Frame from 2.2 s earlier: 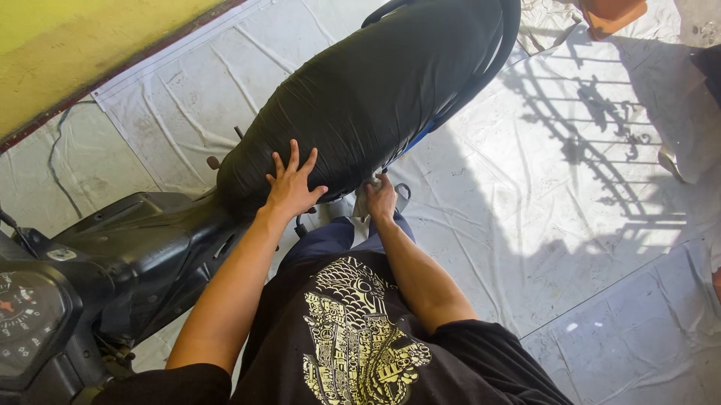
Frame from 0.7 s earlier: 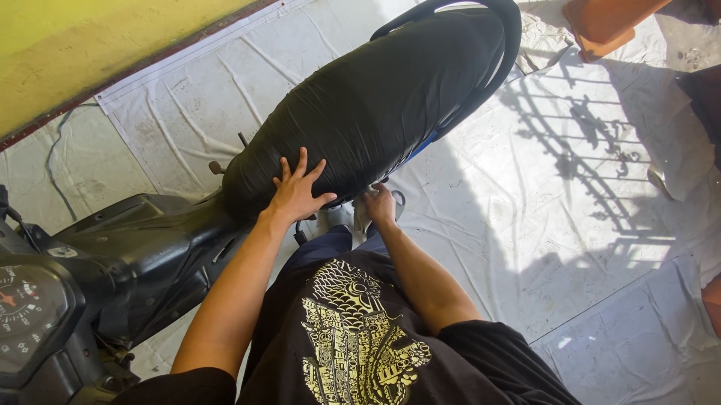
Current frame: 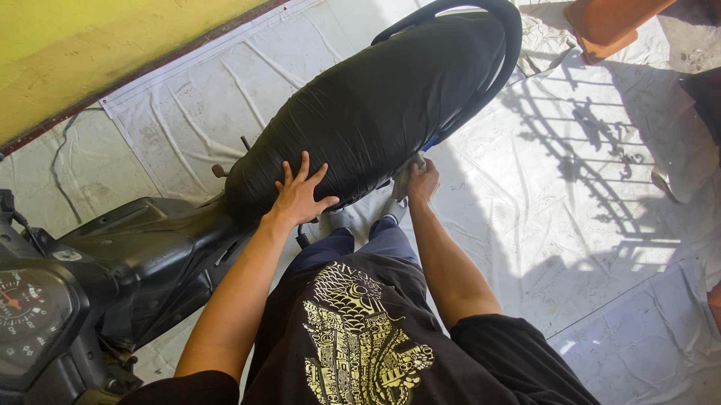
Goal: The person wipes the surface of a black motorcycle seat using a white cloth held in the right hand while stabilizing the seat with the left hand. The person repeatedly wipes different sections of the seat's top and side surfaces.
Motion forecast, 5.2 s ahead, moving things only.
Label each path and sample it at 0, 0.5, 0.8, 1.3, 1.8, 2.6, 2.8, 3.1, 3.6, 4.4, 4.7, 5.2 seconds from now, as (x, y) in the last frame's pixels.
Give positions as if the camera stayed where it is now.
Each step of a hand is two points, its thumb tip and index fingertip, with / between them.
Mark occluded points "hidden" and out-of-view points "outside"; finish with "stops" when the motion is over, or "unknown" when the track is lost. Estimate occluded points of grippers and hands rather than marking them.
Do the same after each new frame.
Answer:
folded off-white cloth: (404, 180) (410, 171) (398, 180) (383, 191) (396, 182) (407, 174) (405, 179) (406, 179) (385, 192) (397, 179) (387, 186) (401, 175)
right hand: (415, 164)/(418, 158) (421, 156)/(426, 145) (408, 169)/(415, 155) (395, 176)/(399, 168) (408, 167)/(412, 157) (420, 157)/(423, 151) (417, 161)/(420, 155) (415, 161)/(417, 155) (394, 176)/(396, 170) (412, 163)/(415, 157) (401, 172)/(405, 165) (414, 155)/(417, 149)

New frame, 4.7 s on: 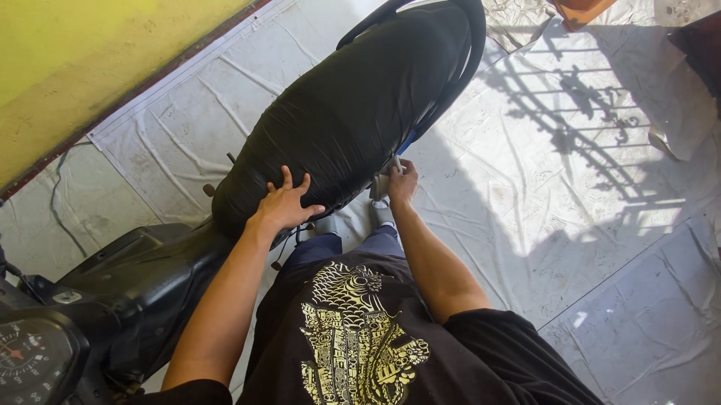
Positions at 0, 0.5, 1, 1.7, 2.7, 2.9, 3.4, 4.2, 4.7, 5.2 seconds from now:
folded off-white cloth: (381, 183) (392, 171) (378, 190) (389, 178) (363, 204) (398, 169) (362, 208) (362, 205) (387, 181) (400, 167)
right hand: (393, 168)/(396, 160) (403, 150)/(405, 143) (383, 170)/(385, 166) (398, 158)/(402, 153) (369, 185)/(371, 182) (406, 147)/(410, 145) (364, 193)/(365, 188) (365, 189)/(368, 187) (394, 163)/(397, 159) (415, 150)/(420, 147)

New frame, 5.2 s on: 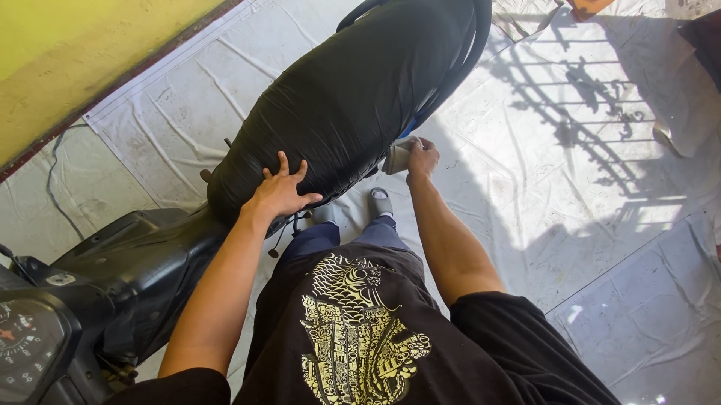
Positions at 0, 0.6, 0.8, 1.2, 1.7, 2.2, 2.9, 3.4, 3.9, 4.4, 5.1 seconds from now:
folded off-white cloth: (398, 158) (393, 169) (398, 158) (374, 186) (365, 194) (394, 161) (402, 152) (381, 176) (357, 191) (338, 205) (349, 203)
right hand: (414, 140)/(419, 137) (406, 156)/(408, 151) (411, 141)/(416, 128) (381, 168)/(380, 159) (377, 180)/(375, 166) (408, 144)/(415, 131) (410, 138)/(418, 123) (394, 161)/(393, 151) (367, 170)/(374, 164) (342, 185)/(345, 186) (354, 188)/(357, 184)

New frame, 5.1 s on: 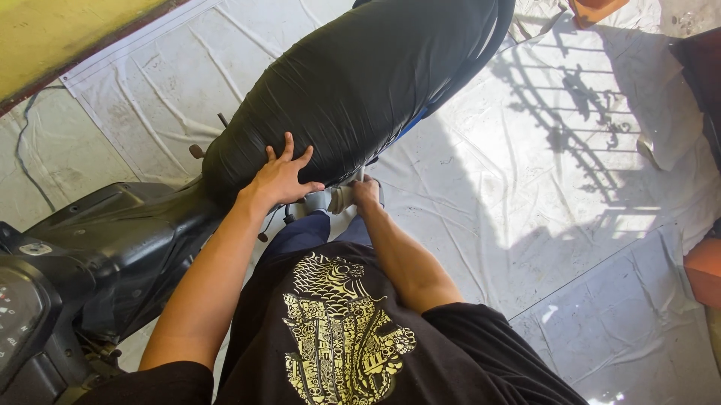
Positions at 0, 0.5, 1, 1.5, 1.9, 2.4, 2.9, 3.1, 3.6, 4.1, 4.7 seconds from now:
folded off-white cloth: (342, 197) (405, 146) (400, 154) (389, 165) (377, 174) (400, 152) (406, 151) (399, 156) (398, 161) (360, 196) (378, 173)
left hand: (322, 186)/(310, 151) (322, 185)/(308, 153) (312, 174)/(272, 133) (311, 170)/(278, 132) (301, 174)/(283, 128) (298, 168)/(281, 125) (301, 171)/(275, 127) stops
right hand: (349, 182)/(352, 178) (418, 131)/(427, 113) (412, 141)/(413, 121) (400, 152)/(398, 138) (378, 159)/(391, 144) (413, 139)/(425, 125) (420, 127)/(424, 124) (408, 137)/(413, 132) (410, 141)/(414, 140) (365, 175)/(368, 169) (387, 158)/(395, 147)

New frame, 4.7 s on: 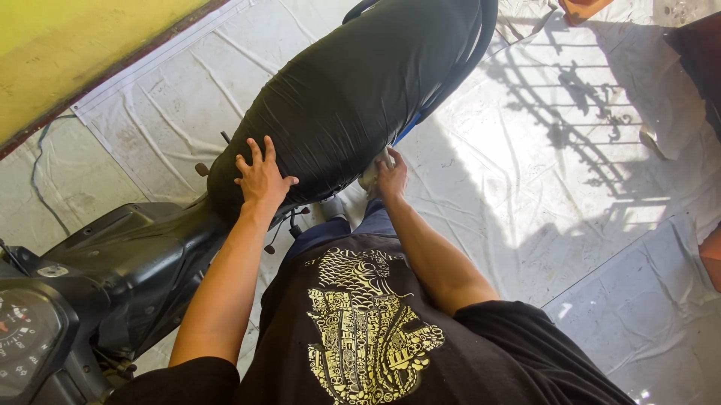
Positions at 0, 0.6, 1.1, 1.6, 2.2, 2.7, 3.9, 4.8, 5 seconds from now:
folded off-white cloth: (372, 175) (376, 169) (384, 163) (402, 150) (399, 148) (400, 149) (391, 167) (408, 142) (362, 187)
right hand: (380, 160)/(386, 149) (384, 153)/(388, 147) (395, 145)/(398, 140) (414, 130)/(419, 126) (412, 129)/(413, 119) (419, 132)/(420, 123) (397, 154)/(402, 142) (422, 130)/(429, 116) (372, 176)/(375, 165)

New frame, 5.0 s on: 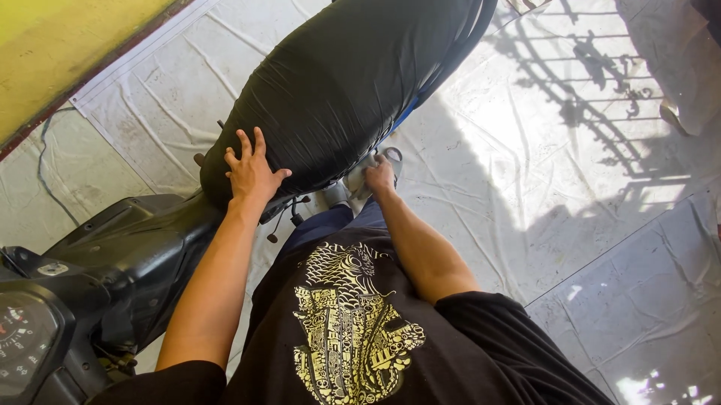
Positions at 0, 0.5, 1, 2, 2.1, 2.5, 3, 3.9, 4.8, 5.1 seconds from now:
folded off-white cloth: (357, 180) (403, 140) (364, 173) (380, 172) (365, 170) (328, 165) (317, 190) (376, 199) (363, 203) (388, 188)
left hand: (288, 171)/(257, 129) (289, 169)/(258, 128) (290, 171)/(258, 129) (320, 162)/(305, 143) (336, 164)/(320, 144) (305, 156)/(300, 146) (301, 203)/(307, 187) (359, 201)/(355, 195) (343, 209)/(341, 201) (369, 192)/(369, 186)
right hand: (367, 169)/(370, 157) (409, 121)/(413, 117) (369, 156)/(371, 149) (390, 167)/(381, 146) (384, 172)/(369, 144) (356, 169)/(352, 149) (350, 202)/(343, 184) (348, 156)/(330, 135) (349, 148)/(332, 129) (346, 147)/(330, 127)

